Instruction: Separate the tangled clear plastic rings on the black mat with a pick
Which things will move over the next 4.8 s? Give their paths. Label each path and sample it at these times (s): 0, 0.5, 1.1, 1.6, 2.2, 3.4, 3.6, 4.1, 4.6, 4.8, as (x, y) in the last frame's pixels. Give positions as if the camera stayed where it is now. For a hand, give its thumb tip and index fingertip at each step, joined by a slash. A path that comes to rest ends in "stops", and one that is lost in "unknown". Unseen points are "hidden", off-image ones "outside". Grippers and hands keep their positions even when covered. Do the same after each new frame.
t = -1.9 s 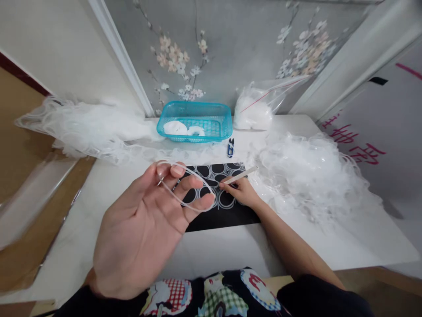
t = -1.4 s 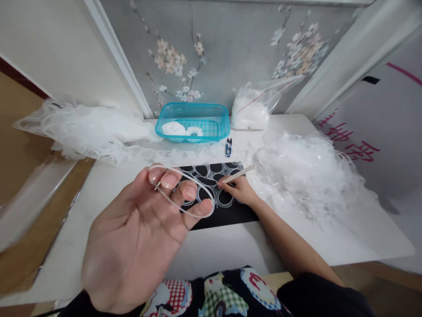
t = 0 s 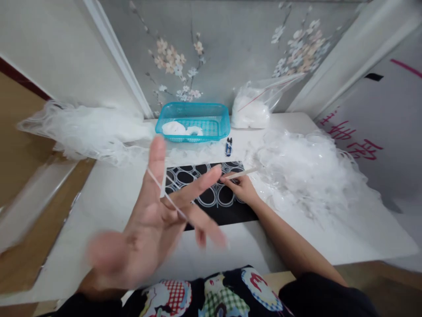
white pick tool: (237, 174) (235, 176) (234, 177) (237, 182) (266, 167) (290, 168) (280, 168) (281, 172) (273, 175) (271, 178)
left hand: (140, 212)/(176, 146) (224, 218)/(221, 190) (221, 220)/(219, 195) (219, 222)/(219, 195) (228, 223)/(230, 193) (239, 212)/(241, 192) (245, 196)/(240, 165) (246, 174)/(243, 175) (243, 173)/(241, 176) (241, 175)/(240, 176)
right hand: (222, 179)/(221, 181) (222, 179)/(222, 182) (220, 180)/(219, 183) (221, 184)/(218, 186) (249, 162)/(246, 166) (263, 164)/(259, 167) (259, 164)/(255, 167) (253, 170)/(250, 170) (249, 172)/(244, 173) (247, 174)/(242, 174)

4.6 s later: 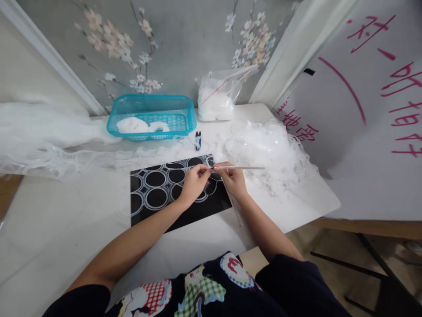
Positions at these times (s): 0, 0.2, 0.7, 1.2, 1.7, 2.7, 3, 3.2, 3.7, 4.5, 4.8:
white pick tool: (238, 167) (236, 170) (233, 173) (287, 145) (237, 163) (240, 164) (241, 164) (237, 166) (234, 168) (232, 167) (235, 168)
left hand: (212, 169)/(210, 172) (210, 171)/(210, 173) (208, 173)/(209, 176) (208, 174)/(207, 179) (204, 174)/(198, 178) (154, 151)/(155, 150) (153, 151)/(155, 152) (152, 147)/(152, 149) (144, 154)/(145, 154) (157, 156)/(155, 159) (162, 142)/(160, 145)
right hand: (216, 167)/(212, 169) (215, 169)/(211, 170) (213, 172)/(208, 172) (261, 138)/(253, 138) (215, 165)/(213, 170) (229, 161)/(227, 162) (231, 162)/(228, 163) (231, 166)/(227, 167) (224, 169)/(222, 170) stops

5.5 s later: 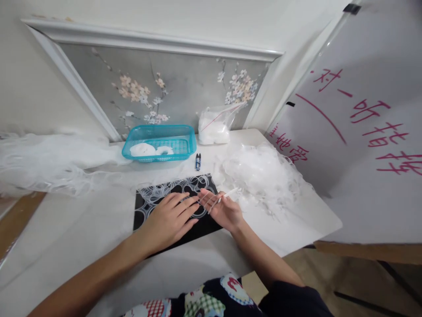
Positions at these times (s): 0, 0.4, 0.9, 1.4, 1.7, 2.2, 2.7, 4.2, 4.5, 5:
white pick tool: (223, 197) (235, 184) (222, 171) (228, 169) (225, 186) (199, 185) (200, 186) (188, 189) (188, 191) (186, 205)
web of tangled clear plastic rings: (173, 195) (175, 200) (176, 200) (177, 183) (178, 186) (175, 190) stops
left hand: (196, 219)/(200, 207) (142, 197)/(137, 185) (117, 177)/(117, 184) (136, 192)/(137, 183) (150, 227)/(155, 216) (192, 225)/(189, 203) (192, 226)/(192, 204) (173, 230)/(172, 213) (174, 230)/(174, 211) (175, 231)/(175, 210)
right hand: (221, 197)/(217, 199) (214, 185)/(213, 184) (207, 174)/(206, 175) (210, 170)/(209, 169) (208, 188)/(207, 187) (188, 189)/(188, 192) (189, 190)/(188, 193) (172, 196)/(172, 199) (172, 198)/(172, 200) (172, 206)/(168, 207)

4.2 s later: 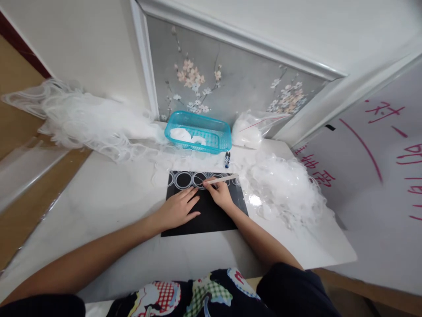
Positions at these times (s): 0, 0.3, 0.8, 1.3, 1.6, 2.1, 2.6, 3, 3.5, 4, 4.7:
white pick tool: (220, 180) (220, 181) (214, 194) (222, 171) (227, 165) (232, 170) (232, 171) (229, 175) (290, 154) (291, 151) (244, 170)
web of tangled clear plastic rings: (190, 177) (190, 177) (192, 179) (197, 177) (203, 179) (202, 181) (201, 181) (199, 181) (209, 173) (206, 181) (202, 183)
left hand: (200, 213)/(199, 198) (200, 213)/(201, 196) (200, 214)/(202, 195) (194, 205)/(196, 196) (197, 182)/(198, 182) (204, 176)/(200, 183) (198, 180)/(197, 179) (206, 179)/(199, 189) (201, 182)/(197, 188) (186, 192)/(185, 186) (175, 199)/(177, 194)
right hand: (205, 182)/(202, 184) (204, 183)/(202, 185) (202, 191)/(197, 190) (204, 167)/(201, 169) (206, 167)/(205, 170) (208, 171)/(204, 174) (209, 175)/(206, 180) (210, 175)/(203, 180) (275, 148)/(268, 145) (265, 148)/(261, 148) (241, 155)/(238, 160)

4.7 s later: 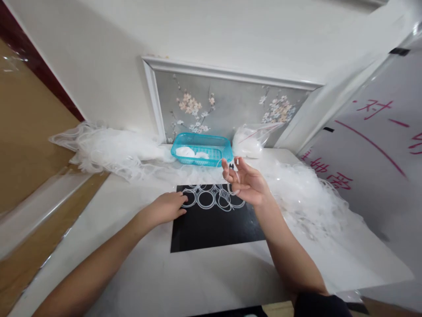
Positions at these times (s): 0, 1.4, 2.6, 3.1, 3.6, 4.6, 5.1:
white pick tool: (243, 172) (214, 204) (226, 197) (227, 202) (271, 155) (267, 187) (278, 187)
left hand: (184, 211)/(185, 207) (190, 222)/(190, 210) (203, 222)/(205, 212) (204, 222)/(205, 212) (198, 217)/(203, 214) (215, 193)/(214, 189) (206, 204)/(196, 210)
right hand: (238, 159)/(235, 163) (195, 206)/(188, 208) (209, 204)/(207, 206) (209, 206)/(205, 206) (247, 150)/(244, 147) (248, 182)/(244, 186) (260, 180)/(256, 180)

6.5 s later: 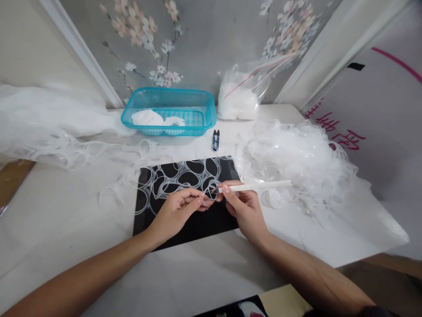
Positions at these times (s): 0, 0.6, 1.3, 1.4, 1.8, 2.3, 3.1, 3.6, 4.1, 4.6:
white pick tool: (254, 187) (240, 186) (239, 187) (238, 186) (235, 184) (236, 186) (234, 188) stops
left hand: (207, 197)/(207, 200) (201, 203)/(205, 202) (198, 203)/(203, 209) (201, 204)/(206, 209) (206, 203)/(204, 206) (205, 200)/(206, 206) stops
right hand: (223, 186)/(217, 187) (216, 191)/(210, 196) (211, 196)/(204, 200) (213, 191)/(206, 196) (212, 188)/(208, 192) (211, 190)/(207, 194) (209, 192)/(205, 200) stops

